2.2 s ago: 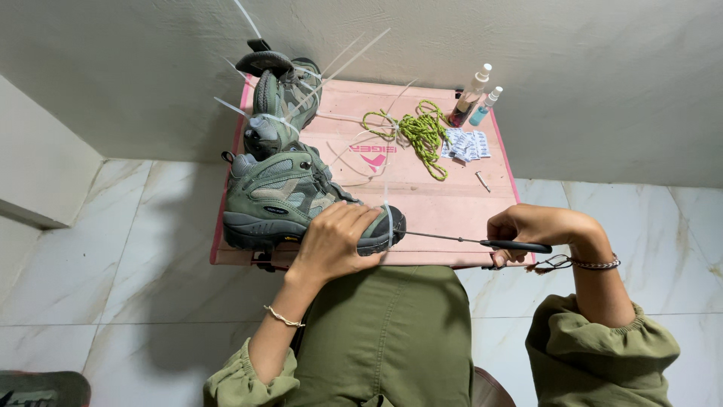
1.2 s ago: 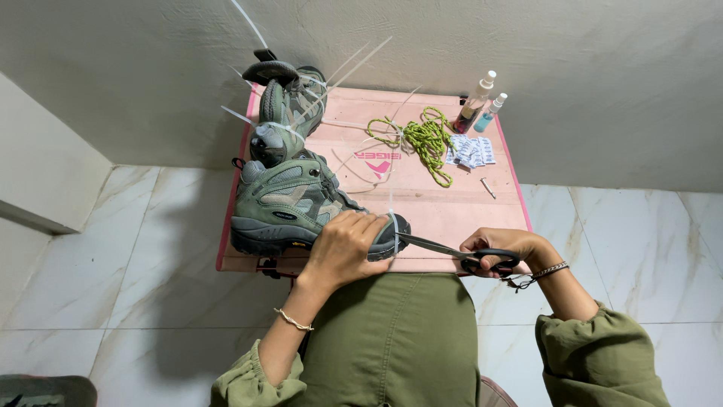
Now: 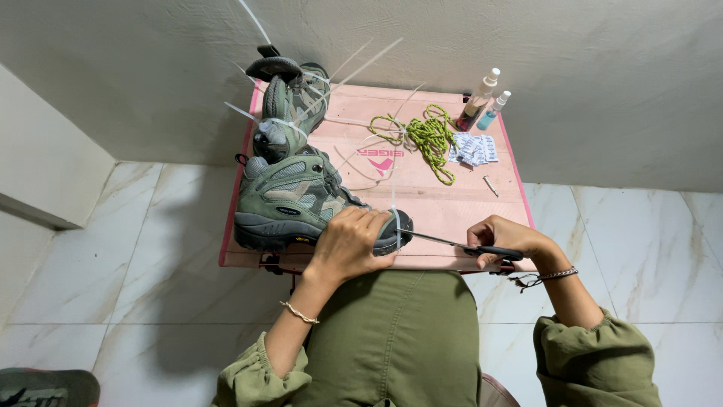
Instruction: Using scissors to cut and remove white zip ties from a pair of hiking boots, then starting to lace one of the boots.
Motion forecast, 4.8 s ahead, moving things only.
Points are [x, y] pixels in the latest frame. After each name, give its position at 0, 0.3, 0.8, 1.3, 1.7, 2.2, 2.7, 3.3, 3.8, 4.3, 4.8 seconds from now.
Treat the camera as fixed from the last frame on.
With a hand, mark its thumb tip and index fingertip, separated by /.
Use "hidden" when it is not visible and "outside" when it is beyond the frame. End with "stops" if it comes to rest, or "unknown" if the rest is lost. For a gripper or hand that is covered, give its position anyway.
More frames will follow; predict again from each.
black-handled scissors: [463, 245] [463, 245] [467, 254] [467, 251] [465, 251] [466, 263] [469, 252] [472, 255] [473, 255] [472, 253] [457, 206]
left hand: [398, 255]/[387, 216] [398, 257]/[389, 217] [398, 256]/[388, 217] [400, 256]/[388, 217] [399, 257]/[389, 217] [398, 257]/[389, 218] [449, 281]/[425, 266] [512, 226]/[497, 242] [507, 232]/[503, 252] [501, 229]/[498, 250] [423, 262]/[406, 222]
right hand: [475, 274]/[478, 255] [480, 270]/[478, 257] [479, 273]/[477, 273] [470, 281]/[479, 263] [478, 276]/[479, 262] [471, 282]/[477, 276] [474, 270]/[483, 257] [479, 269]/[479, 255] [484, 257]/[482, 247] [486, 252]/[480, 246] [457, 222]/[474, 212]

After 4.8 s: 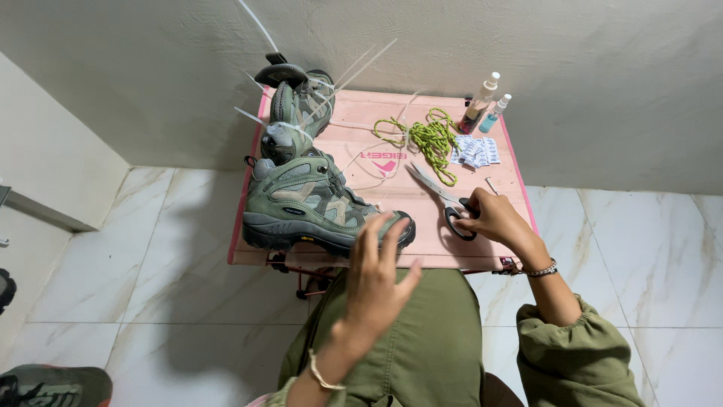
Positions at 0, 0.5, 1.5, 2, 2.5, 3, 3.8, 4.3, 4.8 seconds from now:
green-gray hiking boot: [316, 210] [317, 210] [319, 213] [320, 223] stops
black-handled scissors: [445, 200] [423, 170] stops
bunch of cut white zip ties: [375, 157] [375, 157] [375, 157] [380, 134] [377, 112] [374, 113] [370, 54] [404, 47] [407, 35]
left hand: [421, 259]/[405, 220] [366, 263]/[366, 213] [386, 247]/[368, 214] [387, 258]/[369, 228] [385, 259]/[371, 234] [383, 256]/[371, 231] [385, 259]/[372, 235] [385, 258]/[373, 234] [376, 262]/[368, 243]
right hand: [457, 222]/[474, 213] [408, 242]/[398, 216] [432, 137]/[435, 132] [382, 164]/[382, 143] [392, 123]/[391, 123] [380, 122]/[383, 99] [394, 65]/[398, 69] [433, 60]/[432, 66] [396, 102]/[404, 68]

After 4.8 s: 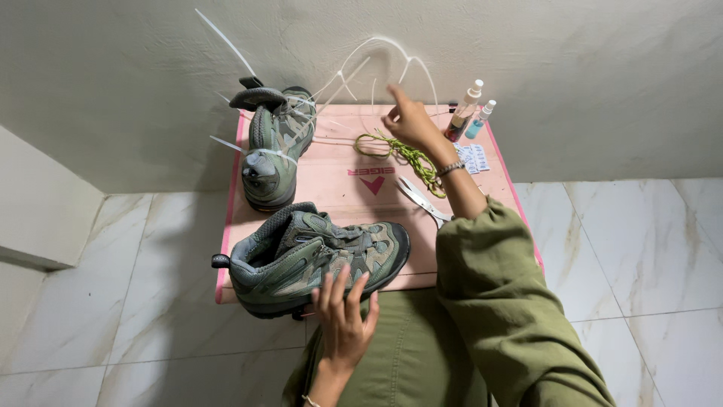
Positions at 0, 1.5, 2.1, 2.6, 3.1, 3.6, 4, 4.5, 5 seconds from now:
green-gray hiking boot: [315, 260] [364, 203] stops
lime green shoelace: [418, 164] [418, 164] [421, 160] [468, 192] [455, 266] [420, 354] [413, 270] [445, 295] [445, 295]
left hand: [374, 292]/[364, 276] [363, 196]/[337, 168] [371, 237]/[360, 211] [413, 228]/[394, 188] [387, 225]/[392, 228] [365, 202]/[372, 209] [347, 205]/[351, 200] [373, 182]/[323, 162] [368, 181]/[327, 167]
right hand: [381, 120]/[386, 85] [362, 202]/[386, 171] [431, 164]/[431, 163] [500, 133]/[488, 133] [501, 171]/[486, 180] [416, 212]/[411, 170] [429, 193]/[417, 174] [388, 176]/[398, 160] [378, 182]/[384, 162]

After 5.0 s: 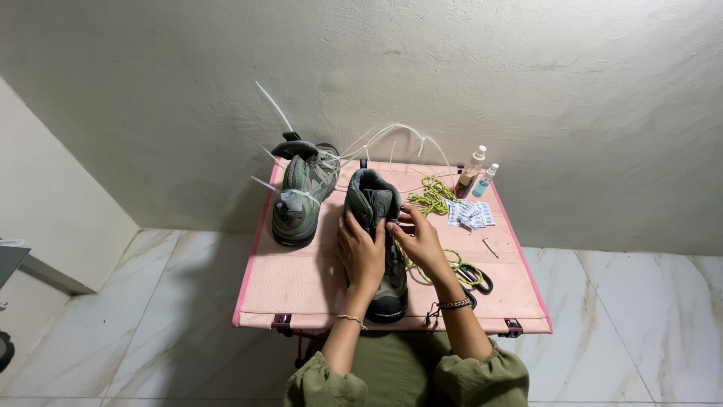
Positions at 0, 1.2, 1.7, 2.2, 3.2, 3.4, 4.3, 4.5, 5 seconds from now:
left hand: [382, 223]/[347, 209] [368, 212]/[351, 208] [328, 207]/[329, 197] [340, 213]/[340, 206] [348, 215]/[347, 209] [349, 215]/[348, 210] [351, 215]/[343, 206] [363, 213]/[332, 196] [389, 217]/[340, 193]
right hand: [391, 225]/[398, 208] [383, 228]/[402, 207] [372, 209]/[390, 189] [383, 216]/[400, 191] [389, 215]/[411, 177] [367, 208]/[374, 185] [376, 197]/[372, 179] [406, 199]/[409, 178] [386, 229]/[405, 204]

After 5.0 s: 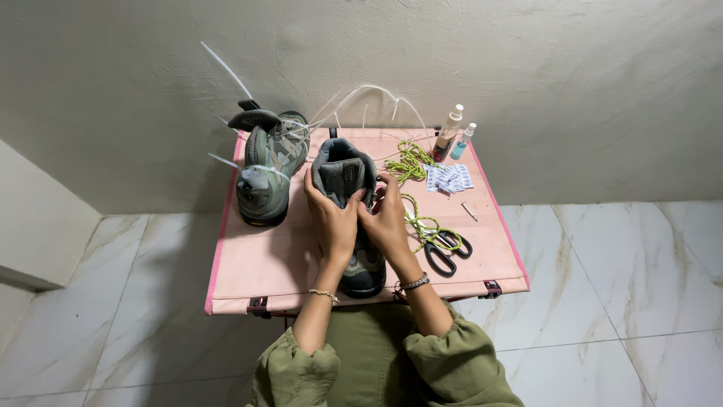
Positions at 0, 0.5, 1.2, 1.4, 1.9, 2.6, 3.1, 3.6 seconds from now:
green-gray hiking boot: [348, 213] [351, 217] [354, 214] [353, 216] [353, 215] [339, 189] stops
lime green shoelace: [423, 228] [423, 228] [423, 228] [423, 228] [423, 228] [401, 220] [389, 218] [382, 245]
left hand: [362, 191]/[306, 168] [359, 191]/[308, 169] [348, 191]/[313, 178] [328, 192]/[311, 174] [328, 189]/[317, 173] [303, 209]/[304, 199] [323, 201]/[339, 218] [372, 205]/[365, 219]
right hand: [360, 203]/[379, 175] [356, 206]/[377, 175] [365, 208]/[380, 186] [349, 193]/[384, 168] [338, 185]/[377, 159] [416, 215]/[413, 215] [442, 154]/[433, 163] [367, 224]/[345, 193]

